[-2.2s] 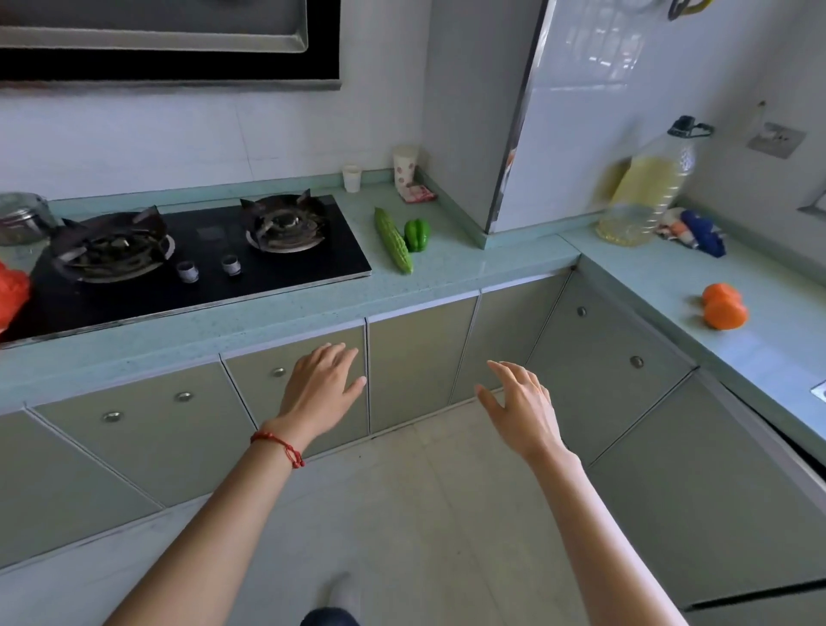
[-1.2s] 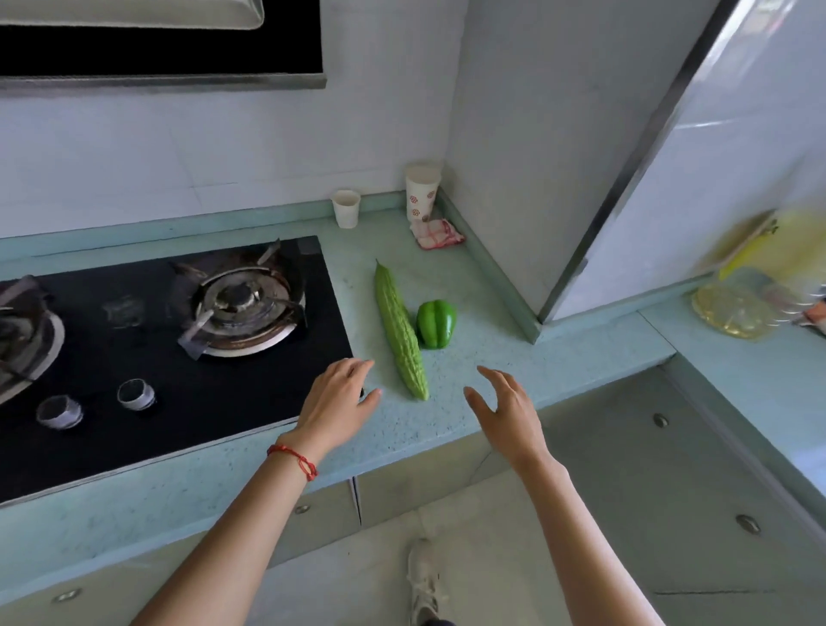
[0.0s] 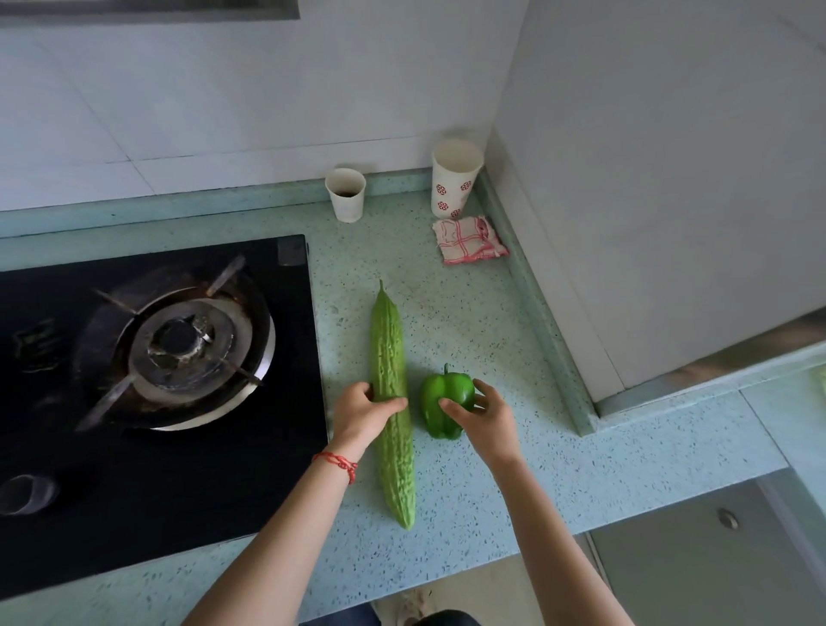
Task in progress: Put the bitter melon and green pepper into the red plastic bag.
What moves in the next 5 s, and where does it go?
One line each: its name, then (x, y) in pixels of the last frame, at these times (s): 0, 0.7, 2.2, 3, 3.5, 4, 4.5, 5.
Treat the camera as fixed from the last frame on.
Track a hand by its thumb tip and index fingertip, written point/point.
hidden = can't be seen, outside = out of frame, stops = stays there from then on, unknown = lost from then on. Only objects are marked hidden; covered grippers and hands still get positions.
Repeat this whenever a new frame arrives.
green bitter melon: (392, 408) (320, 431) outside outside hidden hidden outside outside
green bell pepper: (447, 404) (416, 409) outside outside outside outside outside outside
left hand: (407, 399)/(394, 395) (318, 422)/(325, 406) outside unknown
right hand: (440, 400)/(470, 377) (416, 406)/(427, 386) outside outside outside outside outside outside

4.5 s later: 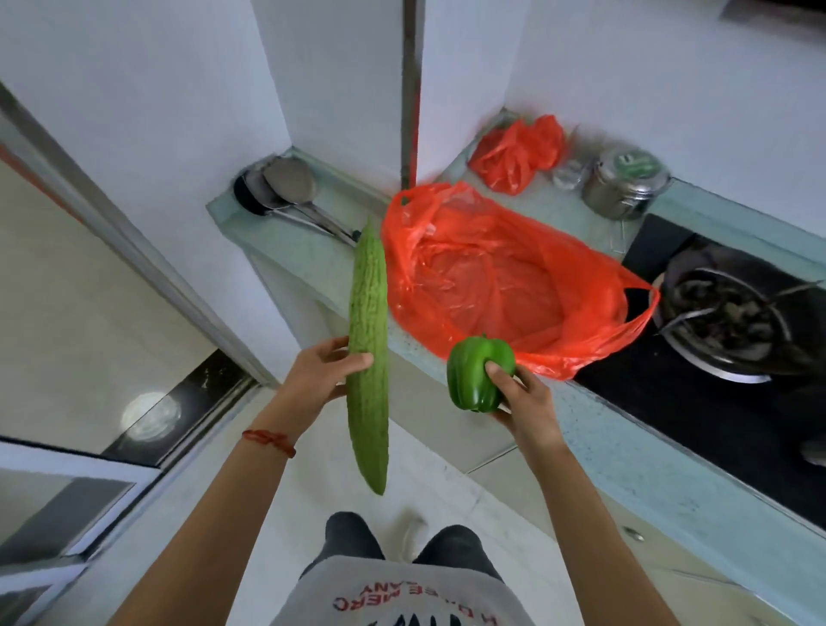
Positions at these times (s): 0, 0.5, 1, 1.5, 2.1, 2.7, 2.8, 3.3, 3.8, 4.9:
green bitter melon: (368, 359) (447, 302) (465, 283) (452, 259) (489, 265) (500, 274) (495, 273) (497, 267) stops
green bell pepper: (480, 373) (539, 326) (546, 327) (561, 325) (572, 325) (569, 305) (560, 300) (528, 283) (529, 291) (521, 296)
left hand: (371, 356)/(367, 339) (456, 290)/(463, 283) (479, 275)/(487, 271) (470, 255)/(481, 250) (491, 264)/(506, 250) (496, 273)/(511, 260) (493, 274)/(506, 261) (498, 250)/(505, 239) (484, 238)/(490, 235) (533, 373)/(551, 362)
right hand: (486, 362)/(490, 355) (548, 324)/(548, 323) (557, 328)/(559, 328) (573, 326)/(572, 326) (583, 325)/(583, 328) (577, 307)/(574, 310) (569, 299)/(567, 304) (533, 273)/(544, 290) (533, 276)/(540, 303) (555, 457)/(597, 478)

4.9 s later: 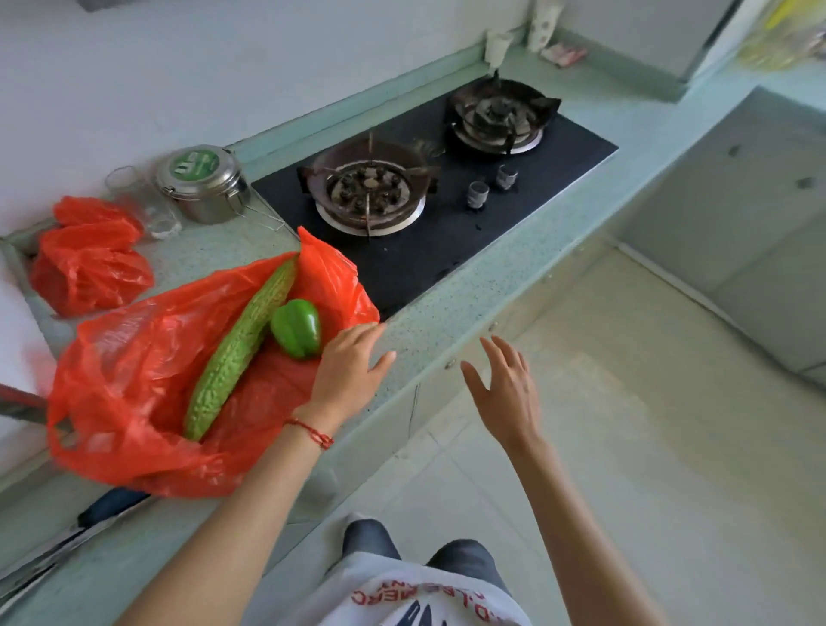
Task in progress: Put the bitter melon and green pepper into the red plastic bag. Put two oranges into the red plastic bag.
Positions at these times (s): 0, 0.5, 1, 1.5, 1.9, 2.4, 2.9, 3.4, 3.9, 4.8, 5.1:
left hand: (393, 351)/(381, 331) (601, 416)/(583, 381) (734, 446)/(718, 411) (788, 309)/(760, 293) outside/(806, 242) outside outside outside outside stops
right hand: (464, 362)/(483, 337) (672, 473)/(694, 457) (812, 537)/outside outside outside outside outside outside outside outside outside

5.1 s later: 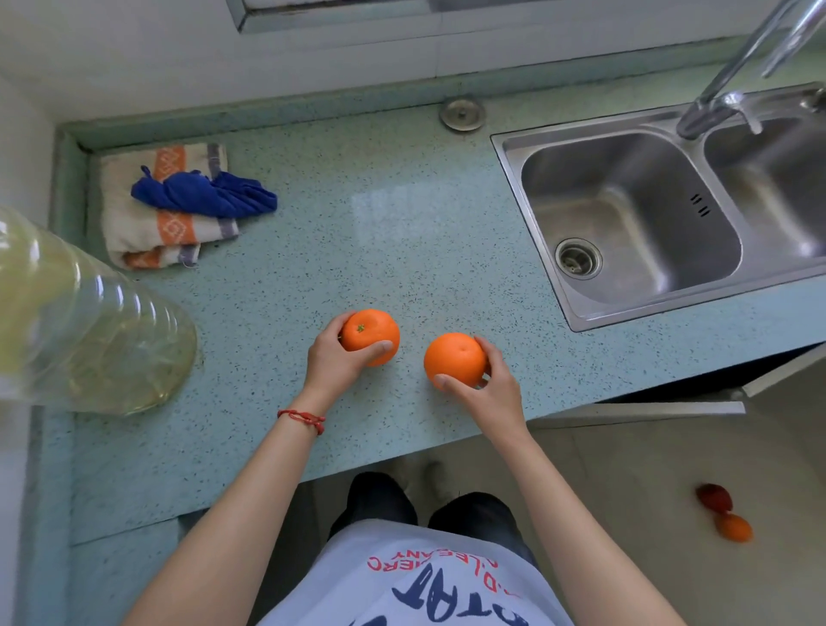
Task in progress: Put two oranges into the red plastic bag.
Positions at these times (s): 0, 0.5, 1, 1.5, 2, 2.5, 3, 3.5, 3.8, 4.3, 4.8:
orange: (370, 337) (484, 365) (714, 515) outside outside outside outside outside hidden hidden hidden
orange: (454, 361) (575, 426) outside outside outside outside outside hidden hidden hidden hidden
left hand: (390, 341)/(360, 309) (507, 381)/(484, 338) (766, 571)/(722, 488) outside outside outside outside unknown
right hand: (436, 375)/(471, 333) (559, 431)/(601, 409) outside outside outside outside outside unknown

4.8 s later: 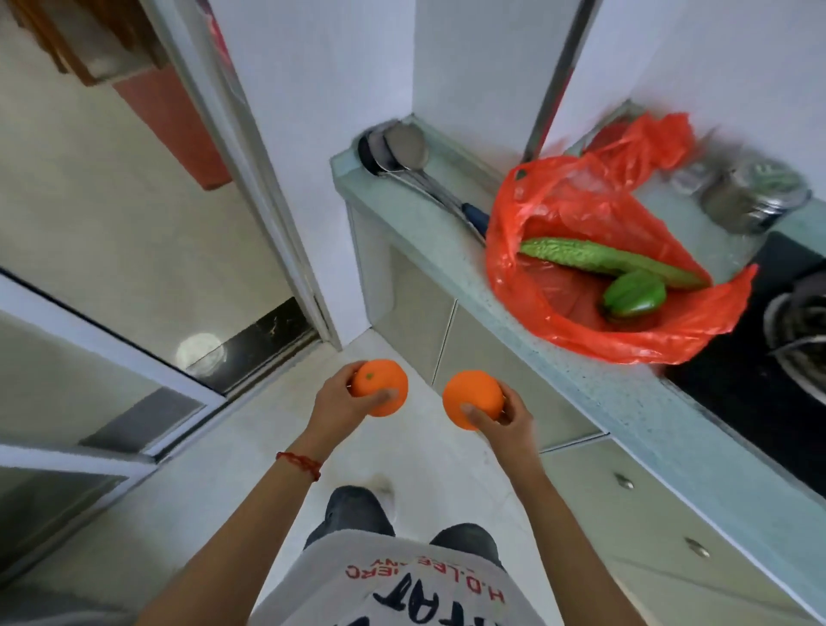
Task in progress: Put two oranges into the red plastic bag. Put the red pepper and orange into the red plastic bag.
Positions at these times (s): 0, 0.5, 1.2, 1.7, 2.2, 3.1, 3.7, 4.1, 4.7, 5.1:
orange: (379, 387) (465, 364) (529, 303) (546, 274) (548, 280) (548, 282) (548, 282) (548, 282) hidden hidden
orange: (472, 400) (559, 424) (619, 335) (589, 305) (587, 303) (588, 307) (588, 307) (588, 307) hidden hidden
left hand: (394, 392)/(371, 360) (488, 369)/(477, 341) (565, 295)/(540, 275) (580, 250)/(555, 259) (582, 248)/(546, 272) (569, 259)/(570, 257) (644, 466)/(666, 444) outside outside outside
right hand: (463, 405)/(487, 377) (550, 423)/(585, 412) (613, 330)/(647, 325) (587, 290)/(607, 309) (585, 285)/(593, 313) (616, 320)/(633, 327) (673, 583)/(715, 609) outside outside outside

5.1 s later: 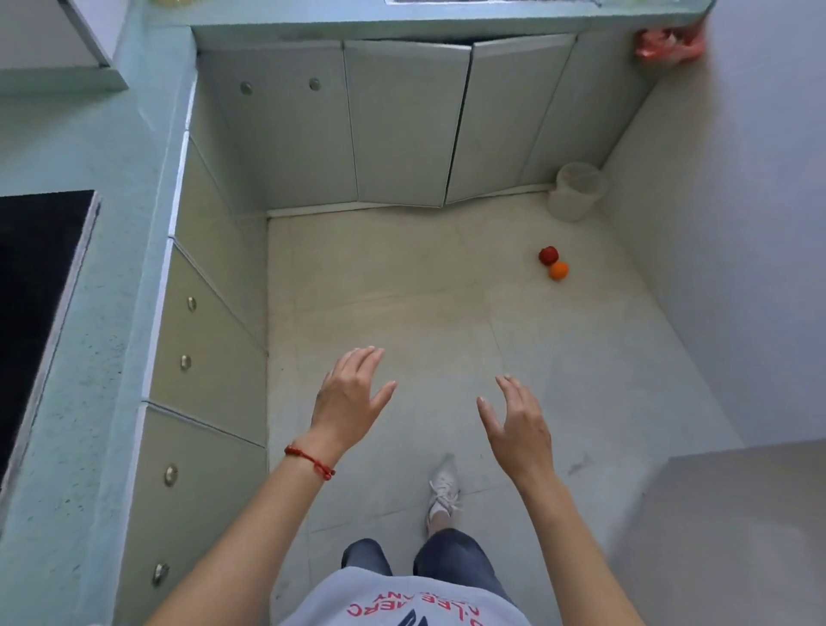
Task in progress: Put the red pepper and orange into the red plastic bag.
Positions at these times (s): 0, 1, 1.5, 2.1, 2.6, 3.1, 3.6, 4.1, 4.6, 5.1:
red bell pepper: (549, 256) (549, 256) (549, 256) (549, 256) (549, 256) (549, 256) (549, 256) (550, 256) (553, 252) (563, 233)
orange: (558, 271) (558, 271) (558, 271) (558, 271) (558, 271) (558, 271) (558, 271) (557, 270) (563, 268) (575, 259)
left hand: (390, 382)/(377, 349) (562, 172)/(547, 170) (605, 129)/(591, 129) (623, 137)/(613, 132) (600, 180)/(589, 182) (568, 225)/(563, 226) (551, 252)/(548, 244) (552, 257)/(550, 251) (558, 251)/(551, 249) (565, 232)/(561, 230)
right hand: (481, 398)/(499, 374) (620, 201)/(634, 199) (654, 153)/(660, 166) (666, 156)/(670, 168) (622, 204)/(629, 211) (583, 241)/(590, 246) (562, 260)/(568, 272) (559, 261)/(565, 272) (565, 259)/(569, 270) (579, 252)/(581, 260)

